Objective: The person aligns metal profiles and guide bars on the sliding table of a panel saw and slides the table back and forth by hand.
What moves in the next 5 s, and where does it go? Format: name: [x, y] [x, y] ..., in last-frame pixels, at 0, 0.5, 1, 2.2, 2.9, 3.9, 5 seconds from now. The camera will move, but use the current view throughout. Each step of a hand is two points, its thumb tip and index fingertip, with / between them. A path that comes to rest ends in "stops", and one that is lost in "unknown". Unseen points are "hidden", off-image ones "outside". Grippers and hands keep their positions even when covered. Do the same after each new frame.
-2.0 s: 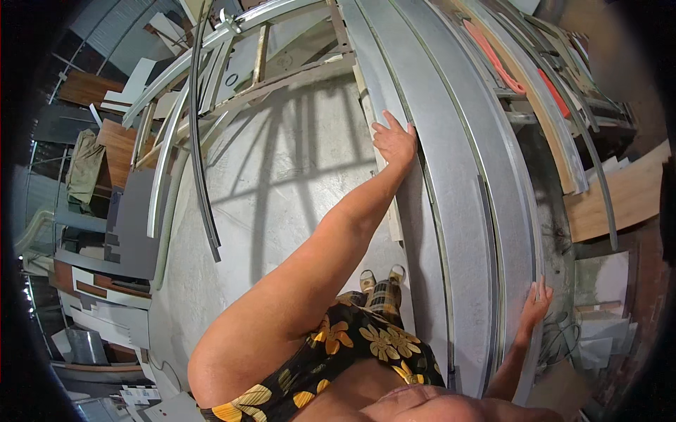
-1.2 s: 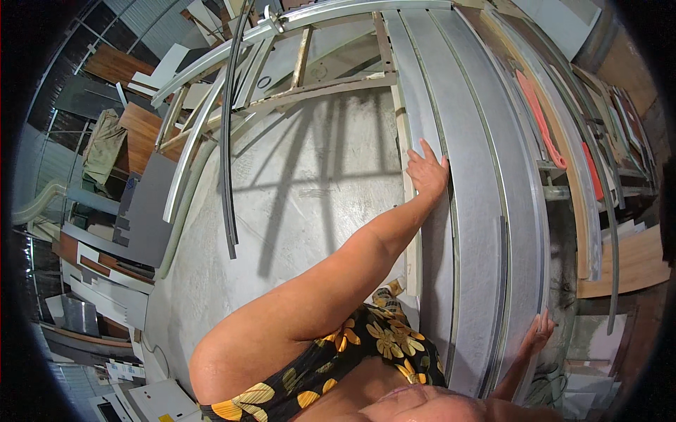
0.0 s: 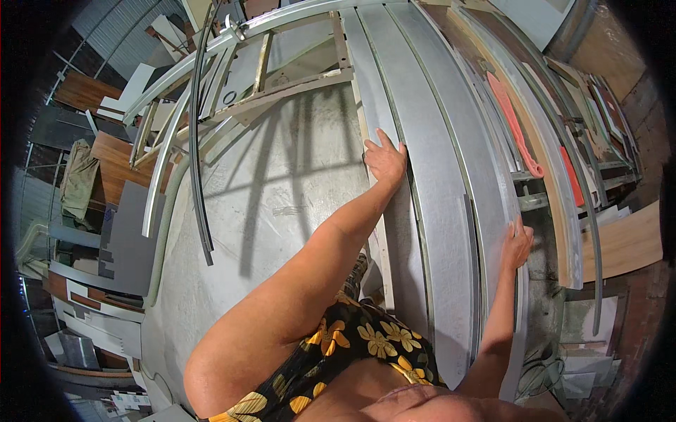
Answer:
aluminium sliding saw table: [449, 251] [448, 246] [448, 236] [442, 205] [443, 192] [437, 180] [420, 152]
long grey strip with pale edge: [499, 135] [492, 131] [485, 120] [478, 100] [480, 96] [472, 88] [472, 86]
left hand: [399, 145]/[375, 131] [398, 142]/[374, 127] [398, 140]/[375, 122] [393, 121]/[371, 105] [390, 108]/[371, 92] [390, 102]/[371, 86] [374, 64]/[349, 56]
right hand: [511, 226]/[519, 216] [501, 174]/[507, 166] [488, 133]/[494, 126] [468, 96]/[482, 90] [477, 104]/[484, 100] [467, 82]/[475, 75] [465, 84]/[469, 78]

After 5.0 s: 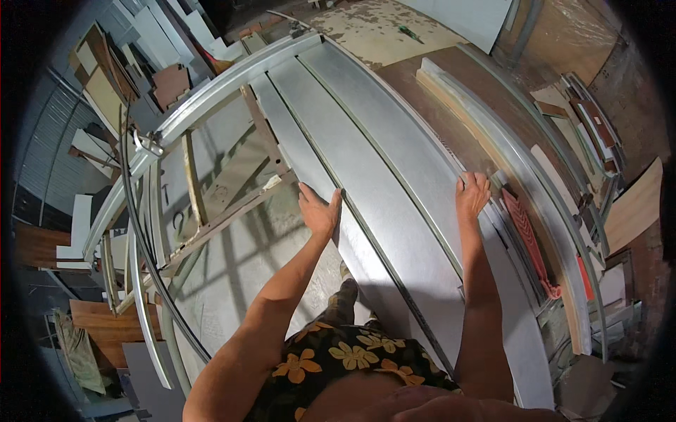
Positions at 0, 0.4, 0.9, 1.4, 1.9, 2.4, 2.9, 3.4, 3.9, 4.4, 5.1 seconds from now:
aluminium sliding saw table: [433, 306] [430, 298] [424, 292] [424, 286] [422, 281] [420, 275] [420, 269] [421, 251] [432, 262] [435, 311] [435, 311]
long grey strip with pale edge: [470, 181] [442, 142] [429, 129] [421, 120] [415, 115] [411, 106] [392, 92] [386, 71] [405, 44] [221, 129] [134, 317]
right hand: [459, 179]/[465, 172] [413, 116]/[415, 109] [410, 108]/[412, 113] [403, 101]/[406, 107] [396, 93]/[398, 99] [395, 88]/[399, 94] [384, 87]/[391, 87] [383, 74]/[394, 69] [411, 56]/[420, 60] [260, 150]/[264, 161] [186, 321]/[191, 327]

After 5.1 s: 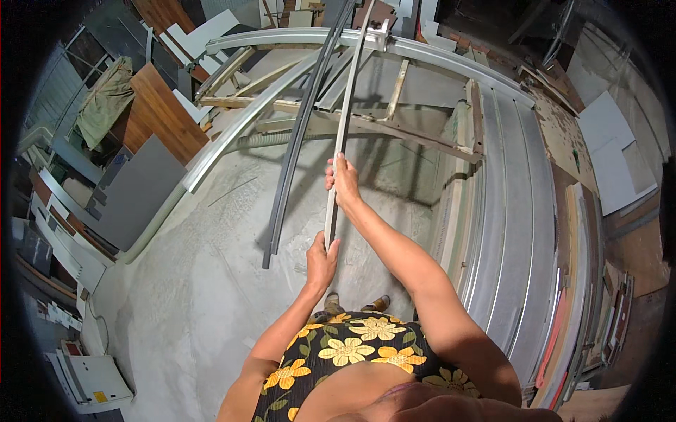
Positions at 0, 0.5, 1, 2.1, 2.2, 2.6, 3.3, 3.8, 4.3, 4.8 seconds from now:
aluminium sliding saw table: [507, 290] [507, 290] [507, 290] [507, 290] [507, 290] [507, 290] [465, 383] [466, 389] [465, 396] [455, 415]
long grey strip with pale edge: [350, 95] [283, 124] [282, 120] [299, 138] [296, 167] stops
left hand: [337, 241]/[332, 236] [284, 251]/[276, 247] [283, 228]/[276, 221] [296, 232]/[292, 211] [319, 258]/[315, 236] [396, 398]/[414, 393] [462, 343]/[444, 332] [459, 347]/[439, 340] [457, 355]/[436, 345] [447, 379]/[428, 367]
right hand: [340, 152]/[329, 161] [297, 200]/[299, 206] [365, 235]/[366, 237] [360, 356]/[368, 350] [355, 381]/[363, 376] outside outside outside outside outside

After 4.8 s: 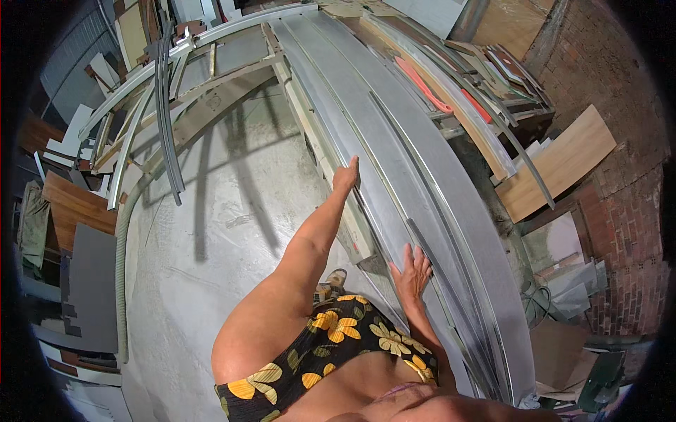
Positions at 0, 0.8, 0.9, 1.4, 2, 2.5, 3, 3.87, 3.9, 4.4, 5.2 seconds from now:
aluminium sliding saw table: [412, 192] [434, 240] [432, 244] [444, 268] [453, 298] [460, 321] [456, 324] [455, 323] [455, 323] [455, 324] [440, 315]
left hand: [356, 157]/[343, 174] [383, 206]/[375, 225] [382, 213]/[373, 231] [399, 242]/[388, 256] [414, 281]/[401, 291] [423, 313]/[409, 319] [417, 313]/[405, 319] [415, 303]/[403, 304] [414, 302]/[403, 304] [418, 309]/[406, 308] [411, 306]/[398, 294]
right hand: [393, 267]/[409, 246] [414, 319]/[431, 301] [414, 323]/[431, 306] [425, 345]/[442, 330] [435, 369]/[455, 357] [442, 391]/[460, 378] [441, 388]/[455, 378] [442, 385]/[460, 375] [442, 384]/[459, 374] [445, 388]/[460, 378] [457, 395]/[471, 386]

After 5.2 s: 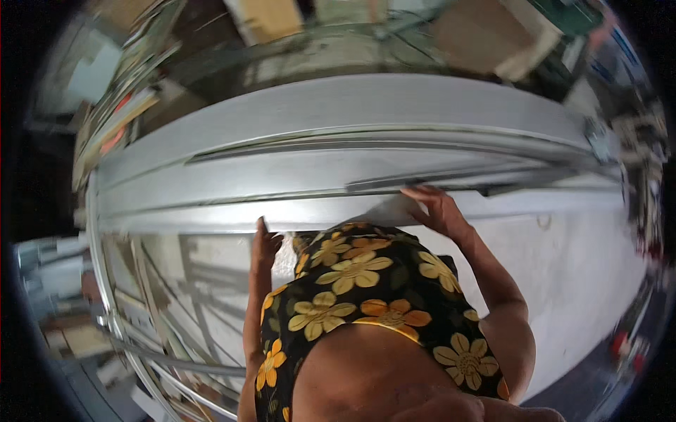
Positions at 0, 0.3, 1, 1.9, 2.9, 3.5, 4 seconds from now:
aluminium sliding saw table: [322, 171] [298, 166] stops
long grey strip: [386, 143] [386, 143] [420, 135] [362, 129] [268, 148] [233, 131] [216, 123]
pair of dark grey strips: [475, 173] [475, 173] [475, 173] [388, 136] [338, 126] [297, 119] [306, 116]
left hand: [257, 221]/[261, 219] [260, 216]/[262, 217] [259, 217]/[272, 225] [290, 214]/[287, 225] [160, 182]/[167, 180] [172, 150]/[164, 155] [187, 138]/[175, 136]
right hand: [412, 212]/[405, 189] [459, 176]/[458, 160] [466, 151]/[467, 137] [420, 150]/[408, 130] [384, 145]/[377, 130] [268, 123]/[267, 111] [270, 117]/[267, 107]

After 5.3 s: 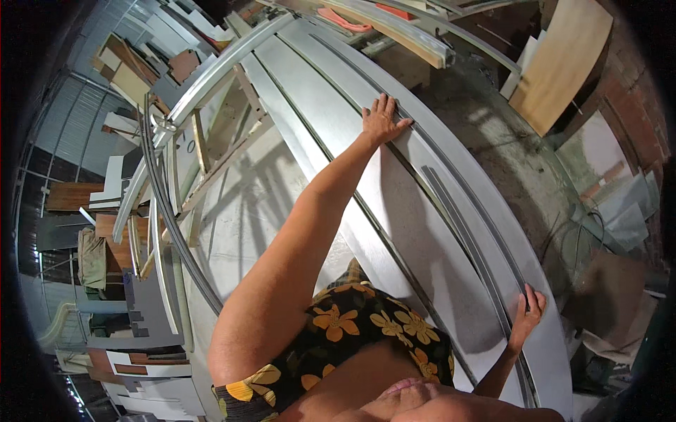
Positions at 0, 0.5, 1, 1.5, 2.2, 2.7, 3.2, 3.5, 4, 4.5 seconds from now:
long grey strip: [449, 164] [436, 140] [425, 131] [419, 126] [415, 117] [413, 112] [411, 105] [411, 104] [407, 100] [408, 96]
left hand: [411, 123]/[391, 98] [401, 105]/[382, 82] [392, 103]/[385, 84] [317, 102]/[293, 94] [298, 118]/[285, 108] [296, 117]/[284, 107] stops
right hand: [524, 296]/[528, 287] [515, 276]/[519, 265] [502, 248]/[507, 237] [499, 245]/[503, 236] [493, 225]/[496, 215] [488, 214]/[492, 205] [483, 201]/[486, 192] [482, 198]/[486, 186] [481, 191]/[484, 181] [481, 188]/[484, 176]

